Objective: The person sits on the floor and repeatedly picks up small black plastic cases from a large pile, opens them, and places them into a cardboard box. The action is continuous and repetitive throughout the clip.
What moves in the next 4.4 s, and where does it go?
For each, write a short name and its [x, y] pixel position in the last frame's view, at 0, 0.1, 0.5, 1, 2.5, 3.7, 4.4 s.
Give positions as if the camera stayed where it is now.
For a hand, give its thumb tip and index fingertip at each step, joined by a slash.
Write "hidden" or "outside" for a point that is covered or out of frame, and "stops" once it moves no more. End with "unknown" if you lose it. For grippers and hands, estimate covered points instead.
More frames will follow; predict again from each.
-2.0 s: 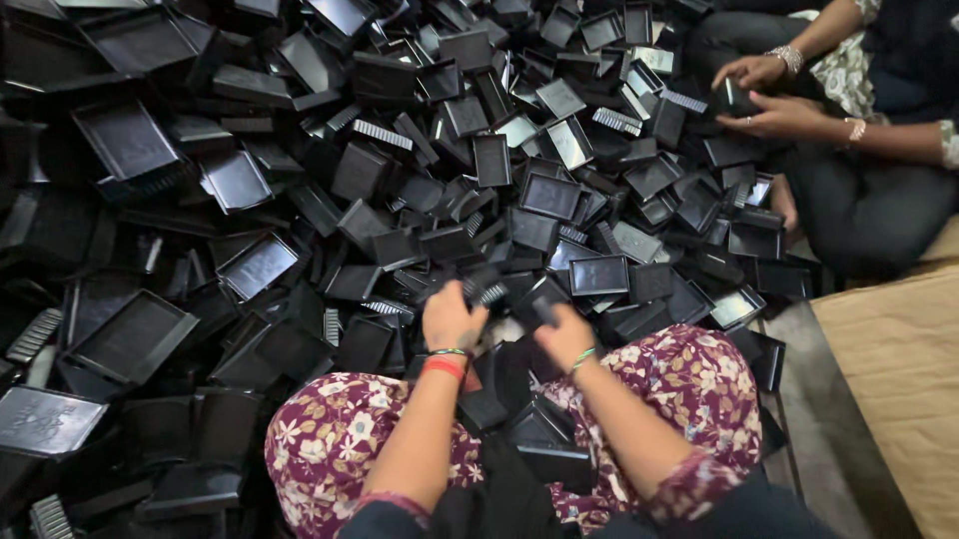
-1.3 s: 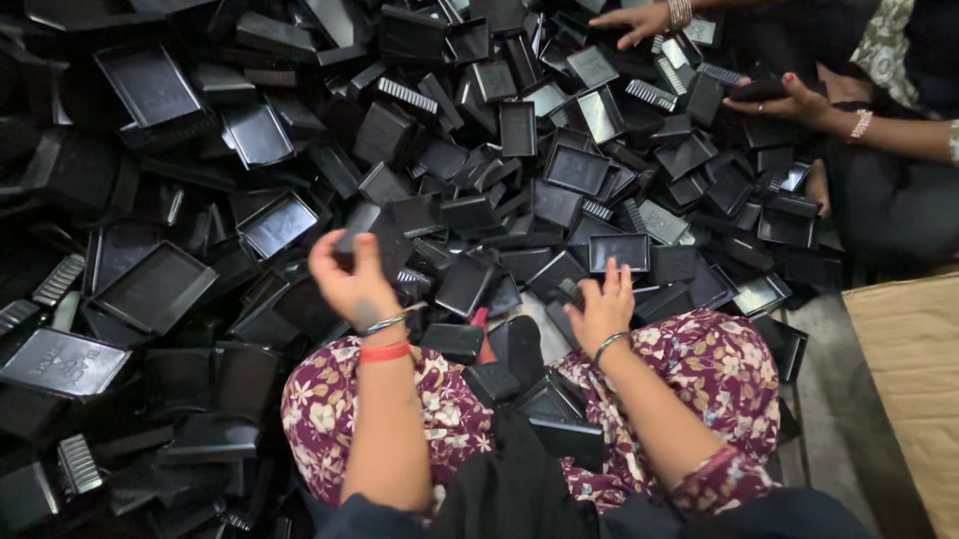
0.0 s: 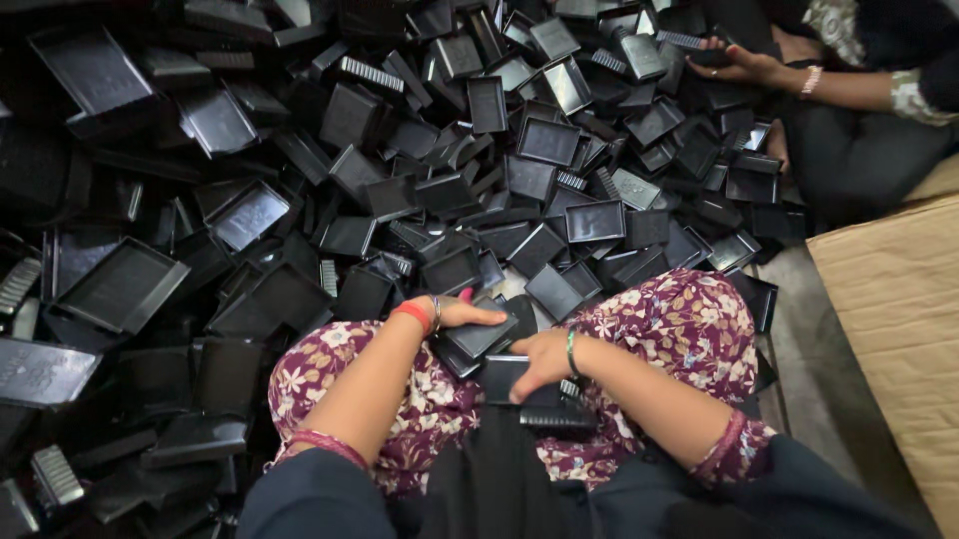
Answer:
black plastic case: [479, 332] [480, 338] [477, 352] [474, 316] [484, 324] hidden hidden
bunch of black plastic cases: [527, 389] [539, 385] [546, 403] [701, 288] hidden hidden hidden
stack of black plastic cases: hidden hidden hidden hidden hidden [450, 278] [480, 241]
left hand: [504, 318]/[498, 325] [508, 322]/[502, 341] [507, 336]/[503, 346] [500, 320]/[472, 299] [537, 375]/[519, 318] [495, 347]/[510, 296] [456, 222]/[478, 213]
right hand: [521, 402]/[509, 354] [538, 400]/[521, 367] [540, 410]/[524, 378] [714, 296]/[705, 283] [677, 324]/[673, 308] [623, 262]/[616, 251] [622, 247]/[642, 181]

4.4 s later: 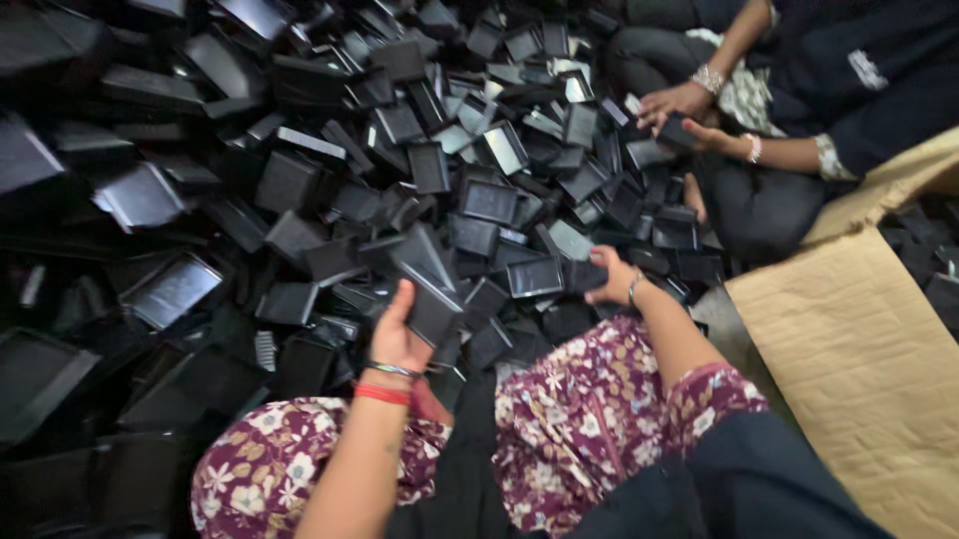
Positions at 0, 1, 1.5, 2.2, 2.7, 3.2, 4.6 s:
stack of black plastic cases: [427, 299] [493, 302] [452, 302] [497, 321] [539, 340] hidden hidden
left hand: [402, 282]/[424, 271] [499, 299]/[471, 261] [434, 275]/[435, 275] [502, 329]/[486, 269] [491, 310]/[488, 285] [424, 295]/[406, 285] [361, 285]/[338, 276]
right hand: [566, 297]/[579, 234] [512, 286]/[514, 262] [545, 351]/[554, 308] [498, 344]/[524, 289] [532, 355]/[564, 312] [907, 267]/[950, 259] [501, 347]/[527, 298]

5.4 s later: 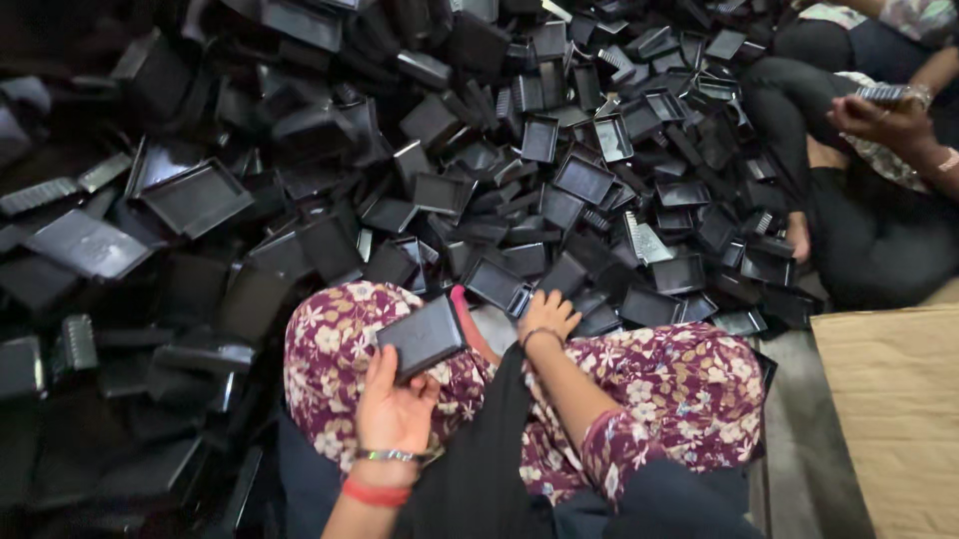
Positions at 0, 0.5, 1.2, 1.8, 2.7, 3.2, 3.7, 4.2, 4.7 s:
black plastic case: [421, 337] [478, 333] hidden hidden hidden hidden hidden hidden hidden
ribbed black plastic case: hidden [538, 281] [597, 304] [597, 297] [546, 297] [530, 296] [533, 318] hidden hidden
black plastic case half: hidden hidden [551, 319] [553, 355] [524, 308] hidden hidden hidden hidden
left hand: [386, 348]/[390, 343] [475, 345]/[457, 320] [528, 356]/[510, 304] [550, 394]/[536, 370] [528, 289]/[529, 279] [539, 311]/[513, 277] [529, 292]/[503, 301] [478, 262]/[476, 237] [493, 257]/[469, 245]
right hand: [517, 313]/[539, 280] [518, 306]/[541, 260] [605, 301]/[597, 296] [605, 305]/[596, 298] [550, 309]/[550, 284] [548, 310]/[545, 293] [539, 328]/[537, 310] [930, 357]/[928, 321] [510, 227]/[517, 217]

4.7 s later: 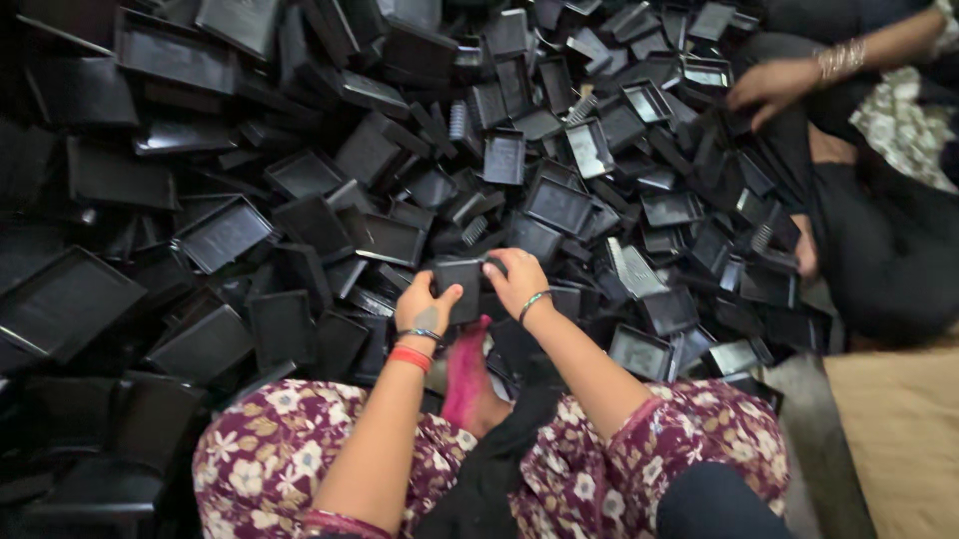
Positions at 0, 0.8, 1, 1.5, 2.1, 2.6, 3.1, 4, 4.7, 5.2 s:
black plastic case: hidden hidden hidden hidden [580, 307] [528, 314] [590, 295] [522, 323] hidden hidden
black plastic case half: hidden hidden hidden hidden [462, 303] [464, 310] [500, 297] hidden hidden hidden
left hand: [462, 287]/[435, 273] [467, 240]/[463, 209] [461, 248]/[474, 187] [509, 357]/[487, 303] [487, 302]/[460, 287] [472, 313]/[452, 309] [519, 328]/[482, 272] [532, 323]/[497, 287] [497, 329]/[491, 295] [541, 316]/[536, 309]
right hand: [476, 258]/[484, 244] outside [775, 364]/[765, 346] [507, 354]/[516, 305] [578, 305]/[594, 287] [523, 345]/[532, 303] [585, 317]/[602, 286] [516, 356]/[522, 320] [532, 343]/[531, 317] [543, 322]/[565, 280]

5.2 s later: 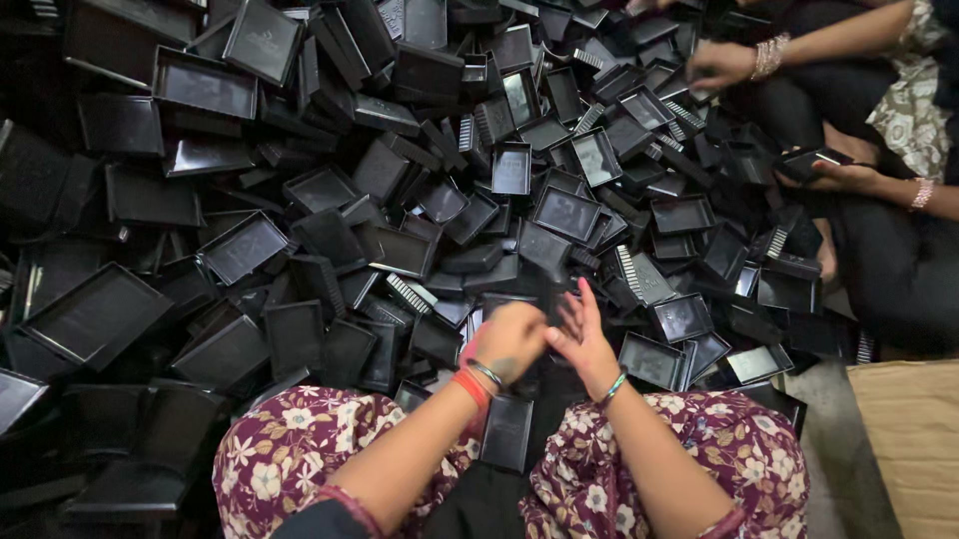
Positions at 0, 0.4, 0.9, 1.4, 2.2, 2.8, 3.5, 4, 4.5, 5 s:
ribbed black plastic case: [560, 307] [587, 302] [520, 324] [533, 323] [531, 334] hidden hidden hidden hidden hidden
black plastic case: hidden hidden hidden hidden hidden [627, 323] [559, 306] [548, 301] [523, 312] [531, 415]
left hand: [550, 325]/[545, 318] [451, 208]/[449, 198] [508, 329]/[487, 295] [538, 337]/[499, 292] [517, 316]/[520, 320] [519, 306]/[519, 293] [514, 349]/[493, 303] [518, 340]/[488, 297] [533, 356]/[520, 304] [537, 371]/[515, 381]
right hand: [554, 331]/[575, 289] [619, 303]/[579, 301] [546, 330]/[538, 307] [556, 332]/[546, 311] [542, 349]/[537, 339] [632, 315]/[645, 307] [563, 333]/[568, 309] [550, 328]/[571, 300] [533, 353]/[528, 318] [613, 304]/[599, 310]

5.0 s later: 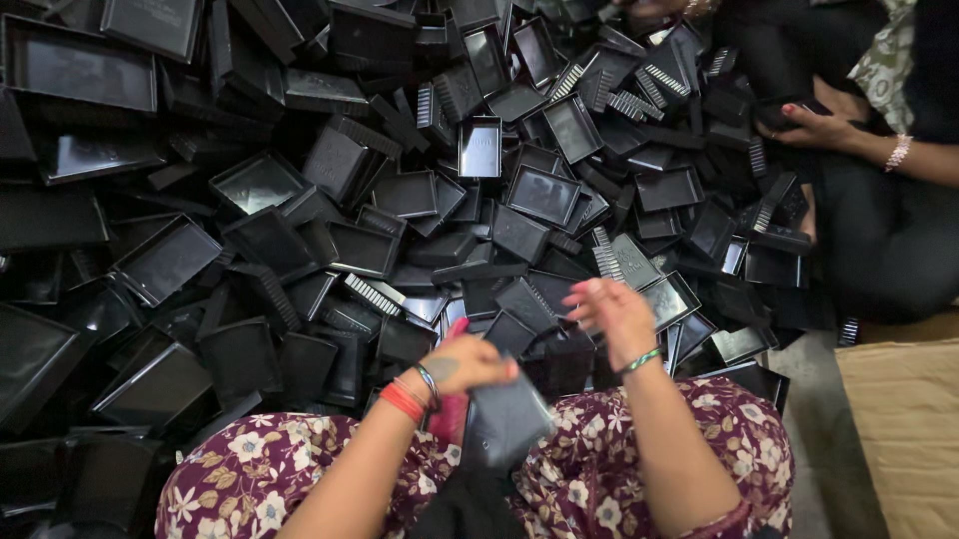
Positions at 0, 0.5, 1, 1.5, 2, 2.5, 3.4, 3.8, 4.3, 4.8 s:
black plastic case: [509, 419] [511, 468] stops
black plastic case: hidden [506, 309] [562, 294] [504, 316] [522, 310] [551, 457] stops
ribbed black plastic case: hidden hidden hidden hidden hidden [526, 311] [522, 318] [542, 289] [495, 339] [501, 323]
left hand: [515, 361]/[493, 370] [498, 310]/[488, 307] [480, 287]/[500, 246] [500, 343]/[475, 276] [491, 309]/[480, 289] [467, 247]/[465, 243] [481, 284]/[491, 294] [440, 305]/[440, 291] [475, 332]/[478, 301] [498, 340]/[471, 286]
right hand: [593, 286]/[578, 291] [529, 328]/[532, 278] [593, 280]/[556, 275] [520, 338]/[505, 306] [535, 322]/[541, 291] [539, 325]/[529, 330] [513, 341]/[528, 273] [522, 319]/[555, 260] [507, 353]/[510, 303] [514, 334]/[504, 298]

